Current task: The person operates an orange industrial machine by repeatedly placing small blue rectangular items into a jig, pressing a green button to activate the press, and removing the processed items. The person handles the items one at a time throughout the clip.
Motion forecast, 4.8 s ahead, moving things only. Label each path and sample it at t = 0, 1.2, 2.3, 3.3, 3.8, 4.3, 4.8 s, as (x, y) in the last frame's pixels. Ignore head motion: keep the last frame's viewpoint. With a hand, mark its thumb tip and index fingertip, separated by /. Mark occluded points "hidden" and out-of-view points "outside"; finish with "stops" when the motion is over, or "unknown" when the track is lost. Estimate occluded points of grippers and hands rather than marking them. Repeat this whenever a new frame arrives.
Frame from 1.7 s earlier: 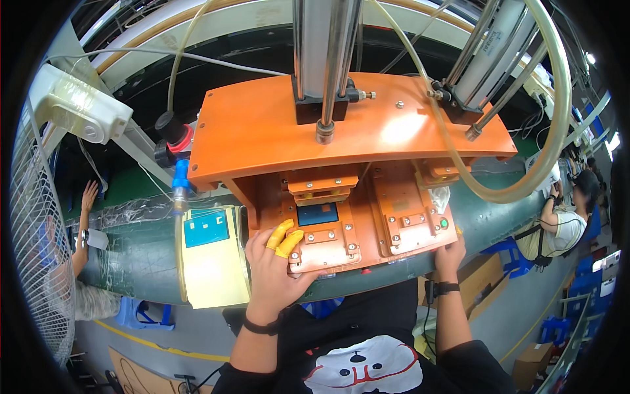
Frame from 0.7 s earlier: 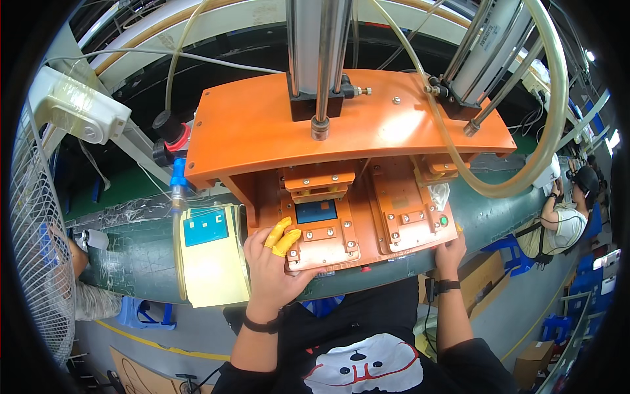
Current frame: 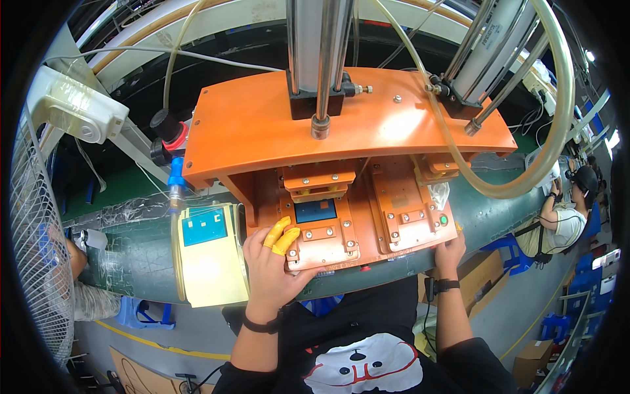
black plastic frame: hidden hidden hidden (467, 267) (321, 223) (314, 208) (315, 209)
left hand: (320, 270)/(294, 232) (320, 270)/(294, 236) (299, 270)/(270, 228) (320, 266)/(296, 227) (303, 260)/(288, 226) (311, 263)/(290, 226) (278, 270)/(263, 244)
right hand: (441, 234)/(447, 229) (441, 234)/(447, 229) (438, 152)/(437, 143) (506, 305)/(507, 281) (348, 274)/(342, 271) (319, 263)/(323, 233) (321, 280)/(314, 240)

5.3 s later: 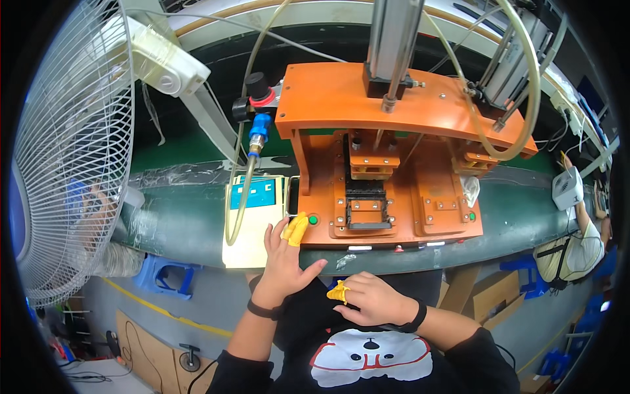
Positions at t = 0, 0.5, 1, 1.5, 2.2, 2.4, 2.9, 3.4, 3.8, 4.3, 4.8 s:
black plastic frame: (366, 193) (366, 193) (366, 193) (366, 193) (366, 193) (366, 193) (366, 193) (366, 193) (366, 193) (364, 185) (488, 244)
blue rectangular film: (253, 194) (253, 194) (257, 193) (259, 205) (253, 250) (274, 252) (346, 275) (392, 310) (377, 282) (324, 273) (340, 194)
yellow backing sheet: (250, 226) (250, 226) (248, 222) (248, 228) (274, 281) (297, 285) (395, 276) (453, 345) (433, 349) hidden hidden
left hand: (319, 257)/(302, 224) (286, 264)/(271, 244) (258, 254)/(248, 247) (241, 264)/(234, 260) (280, 284)/(268, 272) (288, 286)/(281, 278) (281, 273)/(279, 259) (357, 286)/(355, 272) (344, 270)/(345, 264) (292, 253)/(292, 247) (321, 158)/(316, 153)
right hand: (339, 311)/(343, 299) (338, 303)/(344, 293) (310, 294)/(313, 285) (273, 281)/(269, 277) (288, 288)/(294, 286) (311, 295)/(316, 293) (428, 292)/(425, 286) (453, 356)/(454, 354) (468, 311)/(474, 305) (373, 228)/(379, 225) (534, 257)/(531, 249)

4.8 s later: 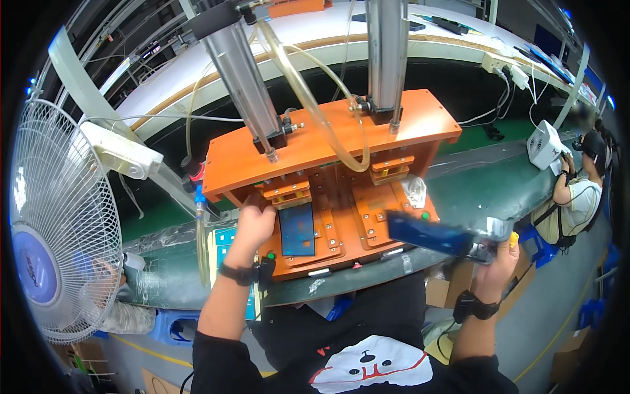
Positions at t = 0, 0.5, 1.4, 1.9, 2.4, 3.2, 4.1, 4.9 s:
blue rectangular film: (425, 234) (464, 176) hidden hidden hidden hidden hidden hidden
black plastic frame: (448, 238) (471, 182) hidden hidden hidden hidden hidden hidden
blue rectangular film: (296, 229) (300, 212) (303, 216) stops
left hand: (273, 202)/(269, 198) (282, 187)/(274, 172) (288, 197)/(282, 182) (273, 291)/(273, 280) (256, 326)/(245, 305) (271, 304)/(250, 277) (257, 261)/(252, 240) (271, 253)/(273, 234)
right hand: (504, 236)/(499, 229) (490, 203)/(485, 204) (439, 171)/(437, 175) (441, 171)/(440, 174) (444, 171)/(442, 173) (440, 175)/(440, 177) (442, 154)/(444, 146) (518, 254)/(512, 245)

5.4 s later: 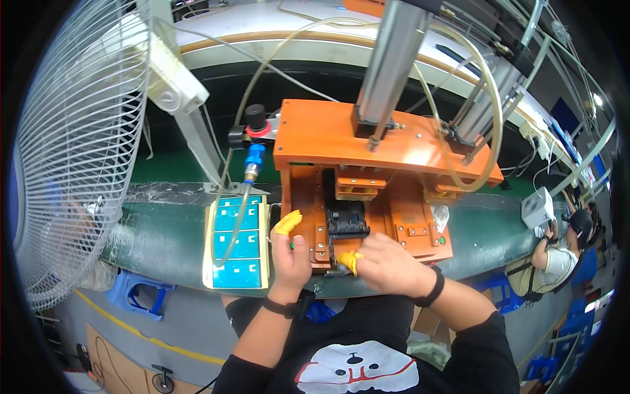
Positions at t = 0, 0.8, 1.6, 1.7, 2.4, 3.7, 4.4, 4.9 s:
blue rectangular film: hidden hidden hidden hidden hidden hidden (464, 241) (457, 210)
black plastic frame: (345, 223) (341, 214) (344, 223) (344, 223) (344, 223) (336, 222) (471, 250) (461, 220)
blue rectangular film: (237, 273) (237, 273) (237, 273) (237, 273) (240, 276) (259, 318) (325, 221) (319, 216)
left hand: (298, 236)/(297, 218) (293, 242)/(293, 226) (258, 283)/(245, 268) (263, 289)/(246, 271) (264, 291)/(247, 274) (236, 324)/(233, 309) (311, 194)/(312, 182) (306, 189)/(305, 177)
right hand: (360, 271)/(348, 265) (337, 265)/(342, 236) (287, 309)/(279, 283) (279, 308)/(271, 276) (276, 308)/(266, 277) (351, 264)/(352, 251) (498, 272)/(495, 266) (477, 244)/(473, 242)

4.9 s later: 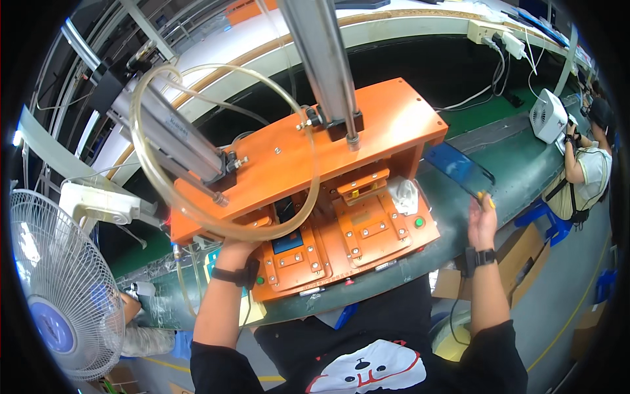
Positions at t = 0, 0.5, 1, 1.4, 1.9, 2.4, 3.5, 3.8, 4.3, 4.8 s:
black plastic frame: hidden hidden hidden (476, 192) (298, 268) (280, 246) (286, 251) stops
blue rectangular film: (227, 291) (227, 291) (227, 291) (227, 291) (227, 291) (227, 291) (227, 291) (227, 291) (223, 291) (188, 327)
left hand: (266, 219)/(263, 207) (263, 249)/(256, 233) (266, 282)/(256, 261) (274, 279)/(262, 260) (275, 273)/(264, 256) (276, 274)/(263, 256) (262, 296)/(254, 282) (262, 296)/(242, 283) (214, 284)/(206, 280) (185, 331)/(179, 321)
right hand: (486, 194)/(481, 192) (397, 138)/(394, 138) (433, 137)/(430, 135) (520, 180)/(512, 175) (347, 315)/(332, 310) (300, 276)/(294, 257) (302, 342)/(300, 333) (289, 334)/(283, 325) (288, 335)/(282, 325) (288, 338)/(279, 327)

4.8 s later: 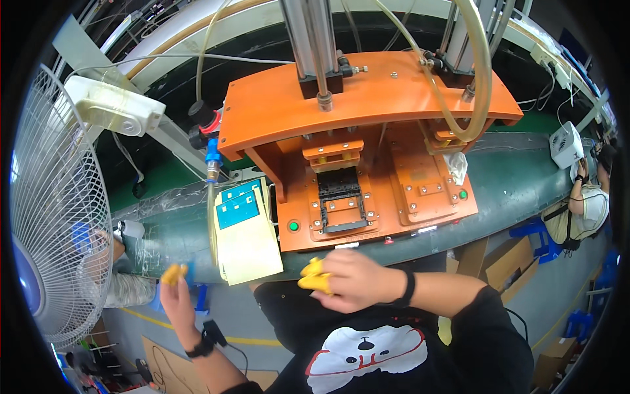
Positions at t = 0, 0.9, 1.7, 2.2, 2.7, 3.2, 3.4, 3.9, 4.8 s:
blue rectangular film: hidden (480, 200) (469, 145) hidden hidden hidden hidden hidden hidden
black plastic frame: (341, 195) (494, 207) (479, 154) hidden hidden hidden hidden hidden hidden
blue rectangular film: (187, 273) (334, 195) (323, 180) (339, 184) (339, 184) (339, 184) (339, 184) hidden hidden
black plastic frame: hidden hidden hidden hidden hidden (522, 194) (466, 239) (348, 186) (342, 186)
left hand: (181, 278)/(174, 265) (313, 162)/(310, 145) (306, 165)/(304, 152) (309, 225)/(301, 202) (319, 227)/(307, 202) (326, 226)/(312, 202) (323, 225)/(311, 201) (323, 219)/(307, 197) (301, 238)/(292, 218)
right hand: (319, 296)/(312, 281) (535, 225)/(530, 215) (499, 178)/(494, 176) (441, 127)/(441, 121) (469, 130)/(471, 121) (558, 212)/(550, 204) (519, 279)/(516, 268) (355, 232)/(359, 227) (343, 236)/(339, 205)

